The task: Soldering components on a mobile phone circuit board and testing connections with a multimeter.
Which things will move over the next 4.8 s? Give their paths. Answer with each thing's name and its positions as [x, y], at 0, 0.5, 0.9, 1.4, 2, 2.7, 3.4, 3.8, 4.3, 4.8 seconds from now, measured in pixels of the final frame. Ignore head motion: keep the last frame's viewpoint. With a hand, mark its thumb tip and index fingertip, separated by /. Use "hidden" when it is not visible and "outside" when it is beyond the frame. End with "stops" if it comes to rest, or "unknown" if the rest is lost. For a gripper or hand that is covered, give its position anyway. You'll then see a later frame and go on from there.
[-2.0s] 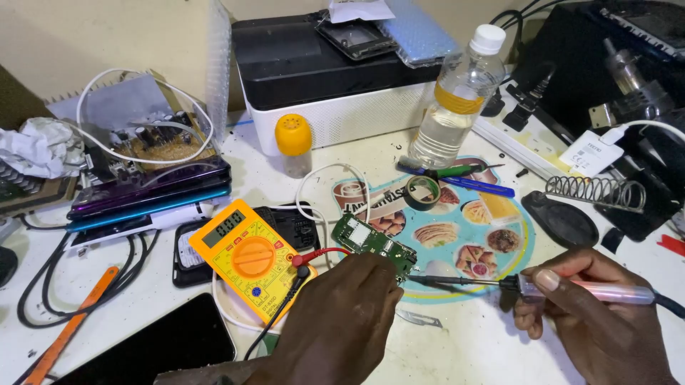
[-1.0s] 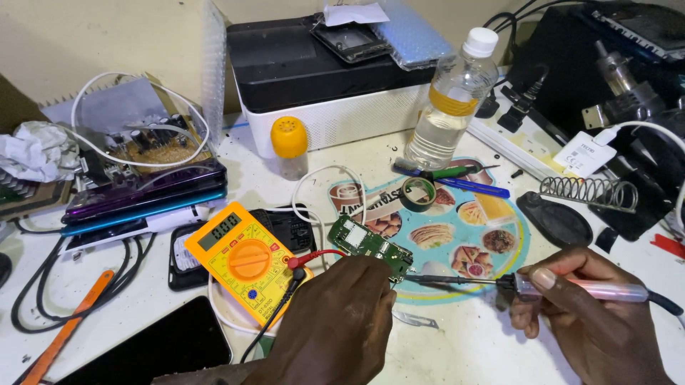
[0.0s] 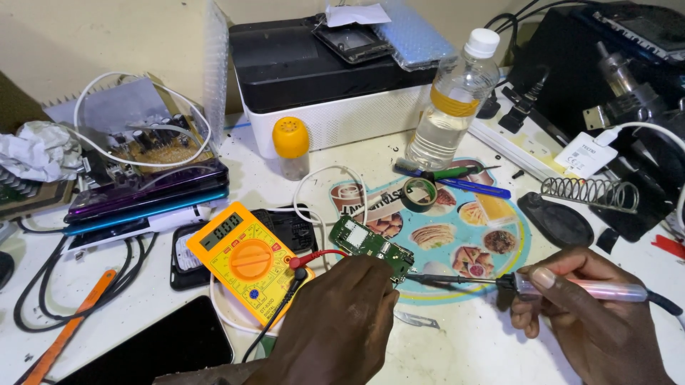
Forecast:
soldering iron with translucent handle: [537, 284] [544, 282] [551, 257] [560, 249] [536, 276] [500, 265] [495, 266] [495, 266] [494, 267] [498, 262]
green phone circuit board: [371, 247] [378, 249] [376, 251] [361, 238] [386, 276] [382, 268] stops
left hand: [394, 296]/[386, 296] [395, 307]/[382, 310] [370, 324]/[385, 304] [380, 315]/[408, 288] [391, 332]/[373, 337] [375, 325]/[366, 324] [376, 323]/[365, 325] [371, 332]/[355, 341] [371, 335]/[356, 347] [376, 324]/[356, 339]
right hand: [537, 272]/[545, 278] [556, 271]/[549, 279] [566, 244]/[560, 253] [571, 235]/[568, 245] [542, 263]/[537, 267] [507, 252]/[507, 258] [502, 252]/[502, 260] [502, 256]/[504, 261] [500, 257]/[502, 264] [506, 249]/[506, 257]

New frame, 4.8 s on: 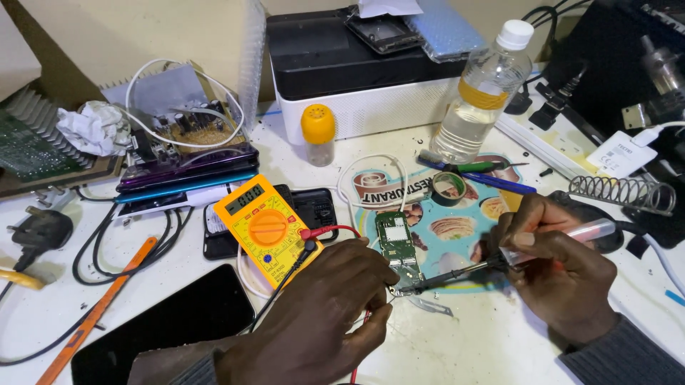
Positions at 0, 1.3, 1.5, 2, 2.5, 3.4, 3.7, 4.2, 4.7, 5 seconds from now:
left hand: [391, 301]/[371, 313] [391, 298]/[386, 300] [388, 301]/[369, 314] [388, 301]/[369, 315] [389, 299]/[376, 309] [387, 301]/[371, 313] [388, 301]/[374, 311] [388, 300]/[371, 313] [387, 303]/[373, 312] [389, 302]/[375, 309]

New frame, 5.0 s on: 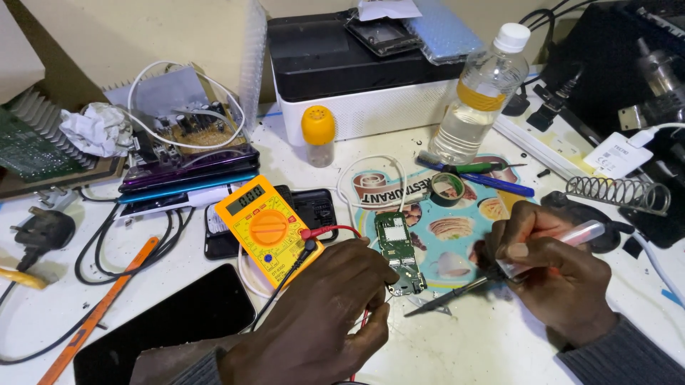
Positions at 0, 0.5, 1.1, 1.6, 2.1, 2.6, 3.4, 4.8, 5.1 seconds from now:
soldering iron with translucent handle: [516, 263] [573, 247] [522, 274] [529, 294] [524, 288] [524, 295] [530, 287] [523, 283] [528, 280]
right hand: [519, 252]/[522, 259] [587, 231]/[588, 242] [526, 262]/[522, 269] [526, 290]/[520, 286] [534, 283]/[526, 282] [523, 292]/[519, 289] [544, 281]/[534, 280] [529, 278]/[524, 276] [534, 271]/[532, 274]

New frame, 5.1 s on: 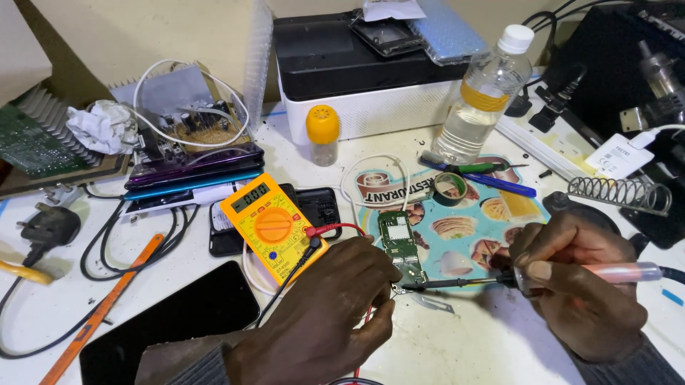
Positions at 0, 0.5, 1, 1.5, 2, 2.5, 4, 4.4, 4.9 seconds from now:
soldering iron with translucent handle: [533, 277] [529, 278] [554, 228] [555, 209] [541, 127] [569, 167] [639, 200] [617, 205] [614, 207]
green phone circuit board: [401, 249] [402, 249] [403, 250] [421, 245] [411, 159] [432, 173] [382, 133] stops
left hand: [392, 295]/[389, 297] [394, 295]/[382, 302] [420, 316]/[398, 299] [429, 255]/[404, 200] [398, 155]/[375, 153] [413, 171]/[379, 174] [365, 140]/[331, 139] stops
right hand: [539, 268]/[536, 271] [534, 270]/[532, 272] [563, 213]/[559, 214] [580, 199]/[546, 188] [490, 188]/[502, 99] [471, 247]/[544, 145] [674, 189]/[645, 187] [660, 200]/[629, 192] [656, 205]/[623, 194]

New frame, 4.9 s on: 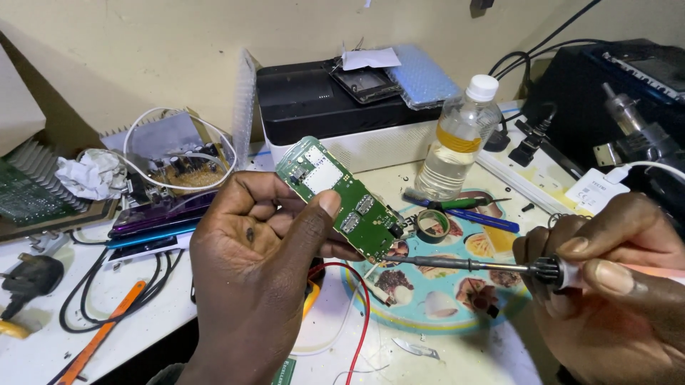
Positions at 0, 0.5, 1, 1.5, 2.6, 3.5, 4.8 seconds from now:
soldering iron with translucent handle: [567, 273] [559, 282] [568, 265] [561, 269] [532, 244] outside [557, 374]
green phone circuit board: [340, 199] [339, 198] [338, 197] [339, 198] [405, 286] [414, 285] [414, 285]
thin piece of solder wire: [360, 371] [360, 371] [360, 371] [360, 371] [360, 371] [360, 371] [382, 372]
left hand: [330, 199]/[297, 204] [330, 200]/[298, 206] [327, 199]/[297, 204] [329, 199]/[295, 201] [387, 296]/[394, 233] [244, 325]/[246, 330] outside/[358, 382]
right hand: [603, 275]/[577, 258] [594, 287]/[574, 266] [591, 258]/[581, 255] [593, 263]/[565, 253] [514, 241]/[517, 240] outside/[578, 384] outside/[543, 344]

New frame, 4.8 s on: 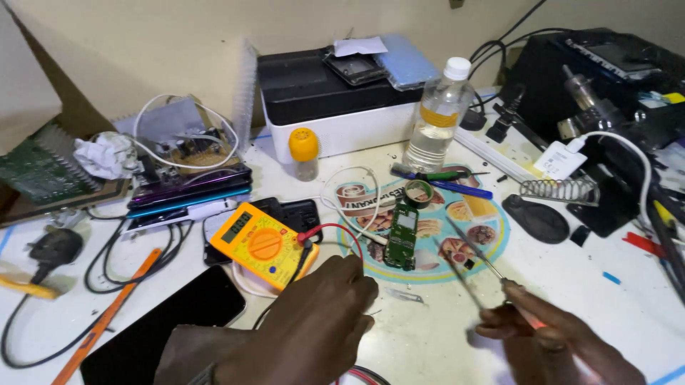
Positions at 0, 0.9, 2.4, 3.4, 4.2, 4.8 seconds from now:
soldering iron with translucent handle: [519, 305] [444, 288] [445, 263] [441, 132] [434, 156] [439, 158]
thin piece of solder wire: [375, 312] [402, 300] [346, 261] [376, 170] [393, 194] [397, 202]
left hand: [369, 324]/[355, 316] [396, 305]/[399, 310] [338, 237]/[341, 245] [359, 173]/[360, 179] [368, 195]/[367, 201] [372, 200]/[372, 204]
right hand: [542, 324]/[510, 284] [421, 306]/[416, 279] [416, 299]/[412, 262] [400, 180]/[426, 125] [402, 197]/[422, 149] [408, 198]/[426, 149]

